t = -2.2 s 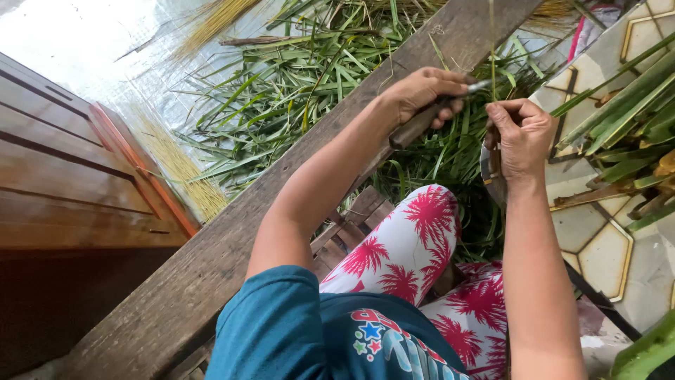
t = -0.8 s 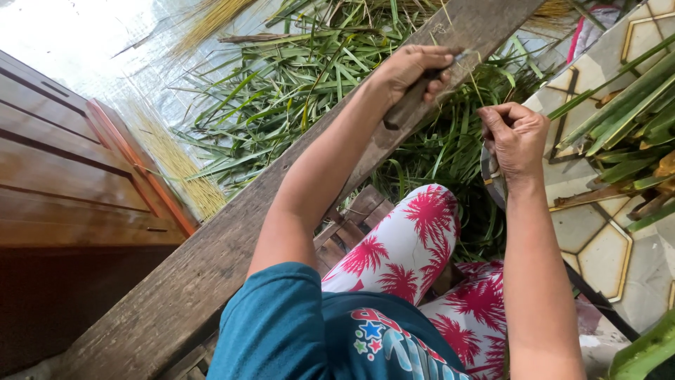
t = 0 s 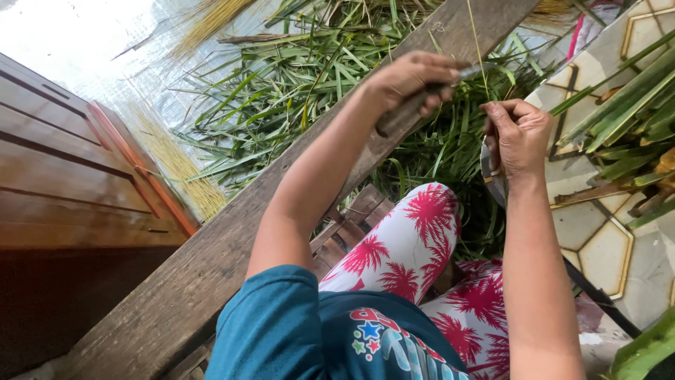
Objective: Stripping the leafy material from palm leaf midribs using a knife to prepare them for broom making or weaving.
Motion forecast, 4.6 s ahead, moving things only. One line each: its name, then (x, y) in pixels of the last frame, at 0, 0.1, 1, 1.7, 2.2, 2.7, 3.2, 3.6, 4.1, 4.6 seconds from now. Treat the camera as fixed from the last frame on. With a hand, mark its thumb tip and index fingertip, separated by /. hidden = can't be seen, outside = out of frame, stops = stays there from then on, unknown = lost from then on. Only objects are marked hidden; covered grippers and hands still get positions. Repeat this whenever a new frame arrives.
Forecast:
wooden-handled knife: (424, 99) (439, 105) (396, 63) (438, 106) (392, 64) (306, 34) (436, 104) (411, 71) (440, 112) (416, 87)
palm leaf midrib: (485, 80) (483, 79) (464, 86) (483, 79) (463, 84) (460, 86) (483, 80) (470, 82) (483, 81) (472, 83)
left hand: (454, 75)/(467, 65) (465, 86)/(479, 79) (416, 21)/(426, 11) (465, 88)/(481, 77) (412, 18)/(424, 6) outside (463, 88)/(478, 81) (425, 33)/(438, 21) (466, 97)/(480, 91) (444, 54)/(458, 44)
right hand: (489, 105)/(487, 110) (489, 105)/(487, 112) (477, 115)/(477, 120) (485, 109)/(488, 110) (476, 116)/(475, 120) (475, 120)/(472, 124) (487, 107)/(484, 112) (482, 114)/(477, 113) (490, 110)/(485, 110) (482, 113)/(479, 116)

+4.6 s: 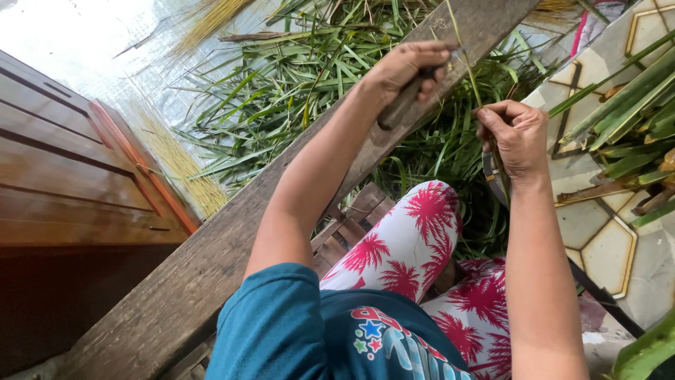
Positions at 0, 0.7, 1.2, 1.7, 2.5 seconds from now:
wooden-handled knife: (416, 87) (441, 102) (447, 107) (424, 88) (407, 91)
palm leaf midrib: (472, 82) (491, 77) (488, 80) (474, 80) (486, 80)
left hand: (444, 54)/(458, 43) (467, 84)/(483, 75) (469, 90)/(484, 83) (447, 57)/(459, 51) (441, 56)/(451, 53)
right hand: (482, 113)/(479, 115) (494, 104)/(494, 105) (491, 106)/(492, 106) (483, 109)/(482, 110) (490, 104)/(487, 104)

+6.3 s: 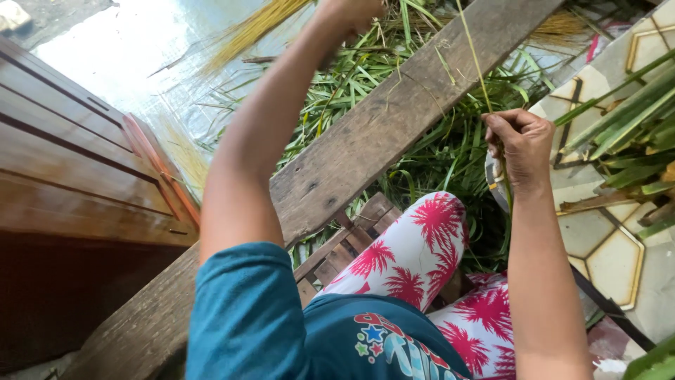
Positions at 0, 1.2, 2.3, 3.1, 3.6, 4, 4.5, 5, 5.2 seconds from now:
wooden-handled knife: hidden (409, 68) (434, 108) (456, 126) (457, 129) (456, 127) (444, 120) (420, 89) (399, 68)
palm leaf midrib: (483, 87) (461, 90) (500, 89) (500, 93) (499, 92) (497, 92) (490, 89) (477, 93) (469, 95)
left hand: (392, 16)/(390, 28) (430, 33)/(433, 40) (456, 77)/(463, 86) (479, 105)/(494, 98) (479, 111)/(495, 104) (480, 109)/(492, 105) (474, 95)/(486, 90) (443, 54)/(453, 44) (406, 23)/(412, 25)
right hand: (491, 117)/(490, 119) (477, 136)/(477, 117) (499, 116)/(499, 117) (503, 115)/(498, 117) (504, 115)/(500, 117) (505, 114)/(498, 119) (498, 115)/(491, 119) (489, 120)/(481, 127) (485, 122)/(477, 128)

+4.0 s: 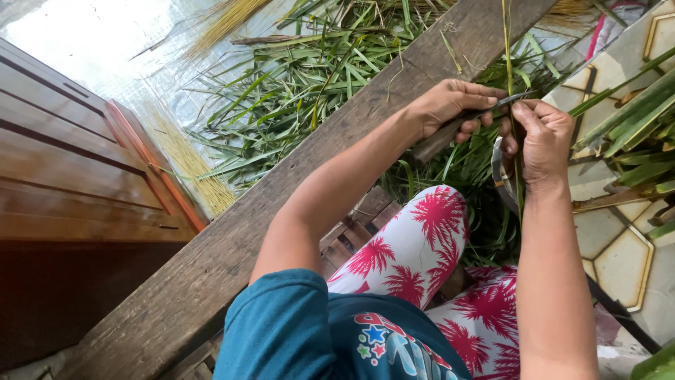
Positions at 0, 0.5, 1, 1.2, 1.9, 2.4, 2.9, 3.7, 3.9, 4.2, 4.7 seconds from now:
wooden-handled knife: (464, 119) (452, 111) (426, 77) (404, 54) (467, 120) (461, 117) (454, 114) (436, 86) (422, 71) (379, 41) (455, 113)
palm leaf midrib: (510, 82) (503, 79) (489, 83) (482, 86) (500, 85) (491, 84) (488, 81) (475, 87) (471, 91) (469, 95) (493, 83)
left hand: (491, 101)/(504, 95) (486, 84)/(498, 79) (453, 40)/(463, 28) (413, 4)/(419, 7) (491, 103)/(499, 103) (487, 99)/(491, 106) (484, 90)/(488, 96) (461, 60)/(465, 69) (443, 41)/(448, 49) outside/(395, 3) (479, 95)/(490, 91)
right hand: (519, 106)/(512, 111) (511, 107)/(504, 112) (502, 113)/(493, 120) (498, 115)/(489, 122) (505, 110)/(505, 117) (498, 110)/(498, 119) (497, 112)/(496, 120) (485, 117)/(484, 125) (482, 121)/(481, 129) (482, 123)/(482, 130) (499, 111)/(498, 117)

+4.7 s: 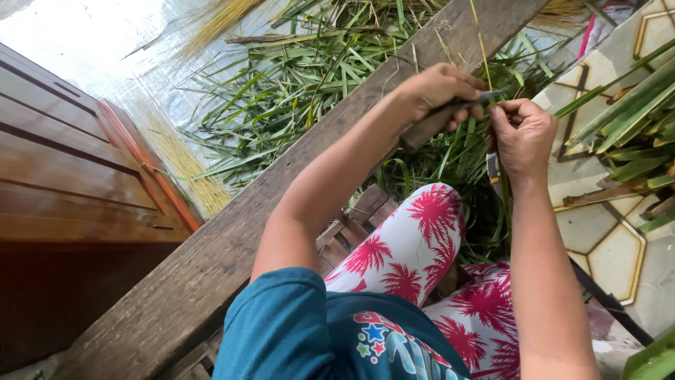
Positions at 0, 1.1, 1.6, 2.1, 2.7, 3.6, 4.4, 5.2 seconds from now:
wooden-handled knife: (451, 111) (383, 50) (446, 105) (418, 68) (449, 103) (455, 112) (442, 98) (440, 99)
palm leaf midrib: (489, 80) (480, 83) (491, 80) (480, 84) (494, 78) (494, 84) (482, 83) (504, 78)
left hand: (475, 93)/(486, 89) (396, 7)/(399, 11) (476, 84)/(487, 80) (439, 26)/(448, 16) (477, 79)/(487, 78) (481, 92)/(488, 91) (465, 70)/(472, 67) (466, 74)/(475, 71)

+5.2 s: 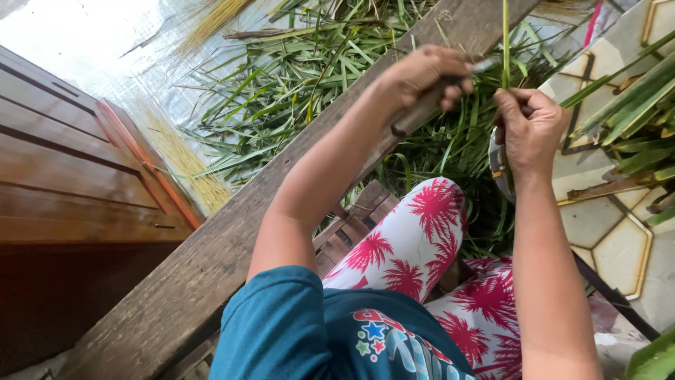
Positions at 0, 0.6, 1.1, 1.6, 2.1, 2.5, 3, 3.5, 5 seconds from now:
wooden-handled knife: (441, 93) (453, 102) (440, 88) (387, 48) (442, 99) (417, 76) (440, 97) (423, 78) (428, 75)
palm leaf midrib: (506, 70) (495, 75) (483, 77) (482, 78) (482, 78) (472, 82) (491, 77) (479, 82) (471, 74)
left hand: (467, 67)/(477, 63) (478, 80)/(489, 77) (466, 60)/(472, 60) (407, 5)/(413, 1) (468, 78)/(478, 76) (437, 40)/(444, 41) (469, 74)/(482, 69) (446, 44)/(457, 38) (443, 42)/(455, 30)
right hand: (500, 96)/(501, 100) (500, 101)/(498, 102) (490, 104)/(488, 108) (490, 104)/(487, 108) (490, 107)/(490, 104) (483, 112)/(482, 102) (497, 102)/(494, 105) (489, 109)/(486, 112) (479, 119)/(480, 106)

